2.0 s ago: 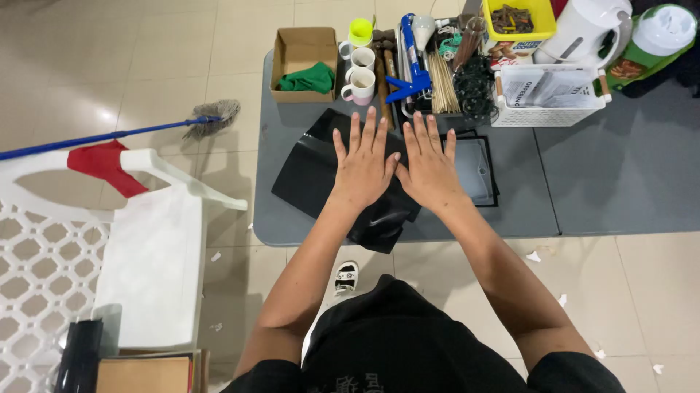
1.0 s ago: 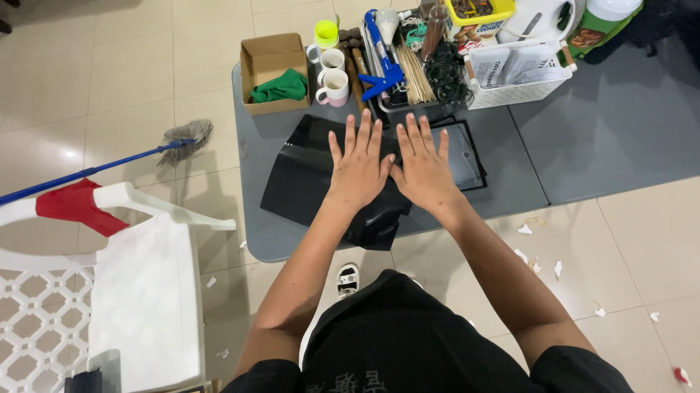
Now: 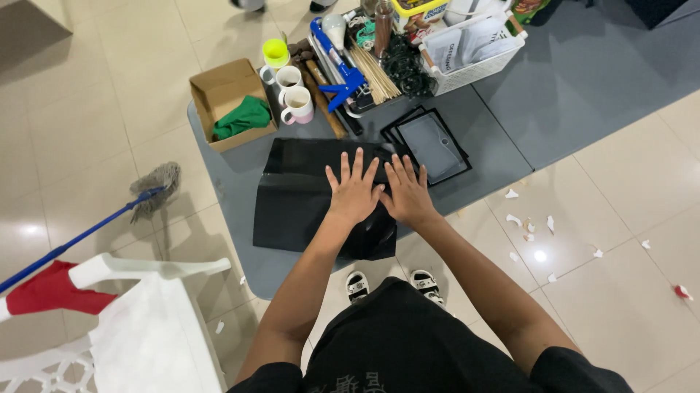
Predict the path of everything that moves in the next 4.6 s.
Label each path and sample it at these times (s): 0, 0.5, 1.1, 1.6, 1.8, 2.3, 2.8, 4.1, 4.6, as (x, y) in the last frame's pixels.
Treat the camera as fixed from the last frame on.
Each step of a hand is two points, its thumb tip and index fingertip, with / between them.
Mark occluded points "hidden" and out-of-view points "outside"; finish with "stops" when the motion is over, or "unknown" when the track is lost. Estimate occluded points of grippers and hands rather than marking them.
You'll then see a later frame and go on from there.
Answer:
black plastic folding box: (322, 199) (324, 196) (312, 203) (323, 194) (342, 181) (389, 171) (407, 173) (416, 167) (413, 159)
left hand: (382, 188)/(376, 159) (377, 201)/(370, 175) (375, 210)/(373, 185) (388, 183)/(373, 175) (394, 172)/(370, 169) (396, 150)/(381, 144) (378, 147)/(376, 144) (396, 131)/(382, 129) (398, 118)/(375, 117)
right hand: (379, 193)/(389, 164) (380, 206)/(406, 183) (367, 225)/(369, 215) (375, 207)/(374, 186) (380, 203)/(385, 184) (457, 180)/(479, 171) (465, 173)/(462, 173) (492, 154)/(487, 155) (462, 158)/(467, 168)

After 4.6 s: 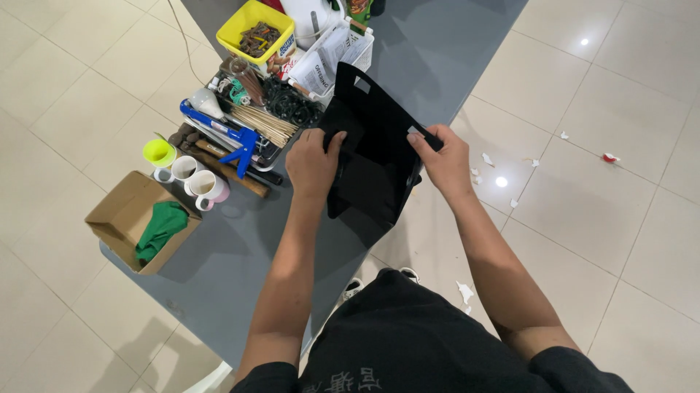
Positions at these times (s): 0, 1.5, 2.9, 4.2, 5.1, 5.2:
black plastic folding box: (374, 158) (344, 168) (359, 155) (358, 161) (334, 148) (343, 146)
left hand: (343, 133)/(322, 143) (310, 157)/(296, 167) (348, 173)/(299, 176) (325, 171)/(311, 164) (343, 159)/(320, 147) (342, 162)/(318, 150)
right hand: (412, 136)/(420, 142) (365, 148)/(390, 137) (389, 122)/(387, 110) (392, 148)/(393, 130) (391, 181)/(376, 165) (371, 172)/(354, 151)

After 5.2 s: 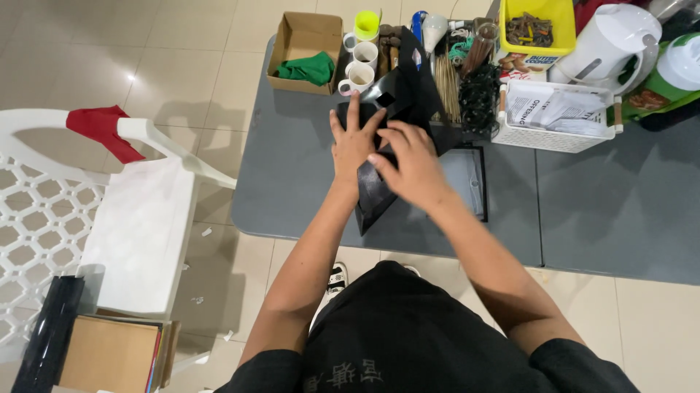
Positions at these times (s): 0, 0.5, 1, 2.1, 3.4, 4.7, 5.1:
black plastic folding box: (392, 126) (387, 147) (385, 140) (384, 149) (386, 149) (389, 143) (392, 143)
left hand: (386, 139)/(384, 112) (359, 124)/(357, 109) (347, 111)/(347, 99) (367, 130)/(360, 104) (370, 129)/(345, 95) (379, 160)/(378, 145) (378, 154)/(384, 147)
right hand: (373, 158)/(383, 132) (396, 153)/(407, 146) (406, 144)/(402, 138) (376, 111)/(372, 106) (382, 122)/(378, 115) (415, 163)/(411, 152) (431, 158)/(427, 147)

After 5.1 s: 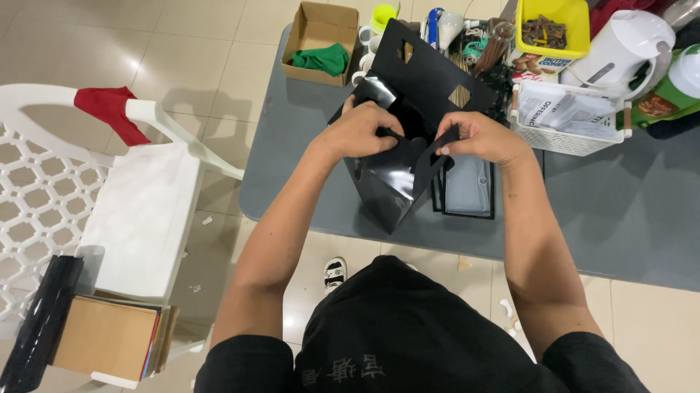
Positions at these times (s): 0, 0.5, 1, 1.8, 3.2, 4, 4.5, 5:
left hand: (390, 147)/(397, 140) (402, 154)/(391, 146) (392, 163)/(401, 154) (371, 165)/(371, 157) (395, 168)/(395, 159) (374, 106)/(365, 90) (356, 111)/(356, 111) (358, 111)/(355, 111)
right hand: (443, 153)/(439, 141) (435, 155)/(428, 141) (424, 160)/(412, 142) (433, 142)/(428, 127) (414, 153)/(414, 133) (418, 163)/(412, 134) (412, 135)/(414, 121) (430, 130)/(420, 118)

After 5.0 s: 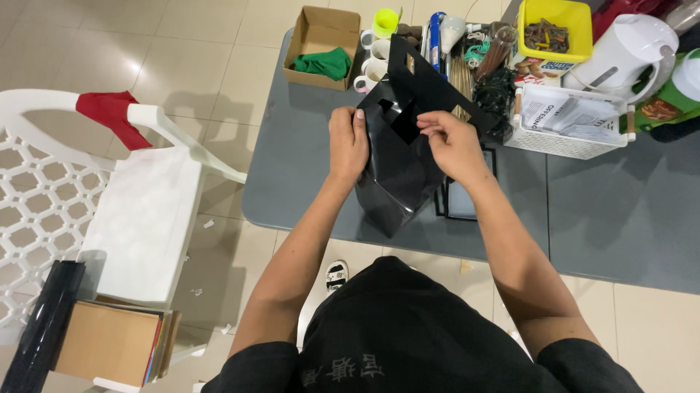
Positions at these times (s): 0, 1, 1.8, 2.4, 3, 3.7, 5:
black plastic folding box: (402, 142) (401, 145) (403, 145) (403, 149) (404, 155) (407, 162) (435, 162)
left hand: (359, 112)/(357, 112) (360, 117)/(356, 117) (366, 117)/(363, 118) (366, 123)/(363, 123) (371, 122)/(360, 113) (367, 111)/(365, 110) (402, 144)/(393, 128)
right hand: (432, 131)/(421, 119) (401, 108)/(399, 99) (395, 123)/(396, 107) (390, 128)/(389, 114) (394, 132)/(397, 120) (437, 89)/(453, 69) (466, 110)/(470, 97)

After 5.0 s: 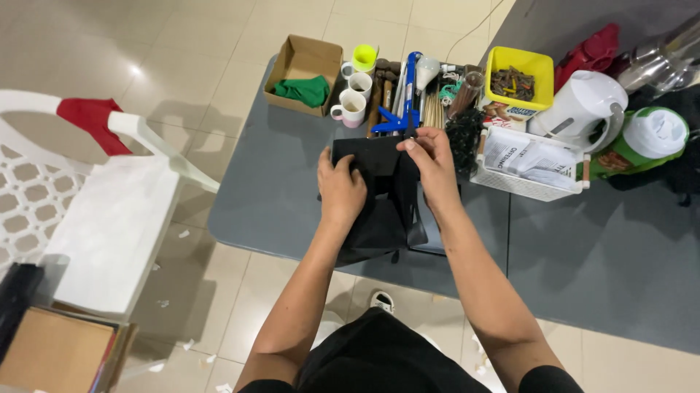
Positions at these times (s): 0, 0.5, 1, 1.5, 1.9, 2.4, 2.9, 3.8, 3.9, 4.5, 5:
black plastic folding box: (383, 191) (369, 195) (361, 199) (364, 200) (371, 197) (367, 198) (363, 205) (370, 204) stops
left hand: (355, 172)/(350, 156) (338, 166)/(338, 153) (348, 173)/(342, 148) (353, 173)/(354, 156) (361, 158)/(363, 144) (356, 155)/(364, 144) (350, 171)/(352, 150) (358, 164)/(367, 146) (358, 164)/(366, 147) (366, 157)/(367, 149) (360, 160)/(366, 151)
right hand: (411, 146)/(416, 135) (383, 138)/(387, 132) (363, 161)/(368, 150) (394, 156)/(388, 146) (396, 158)/(394, 145) (391, 158)/(388, 146) (390, 156)/(387, 142) (371, 167)/(366, 155) (372, 167)/(366, 155) (364, 165)/(372, 153) (364, 167)/(371, 154)

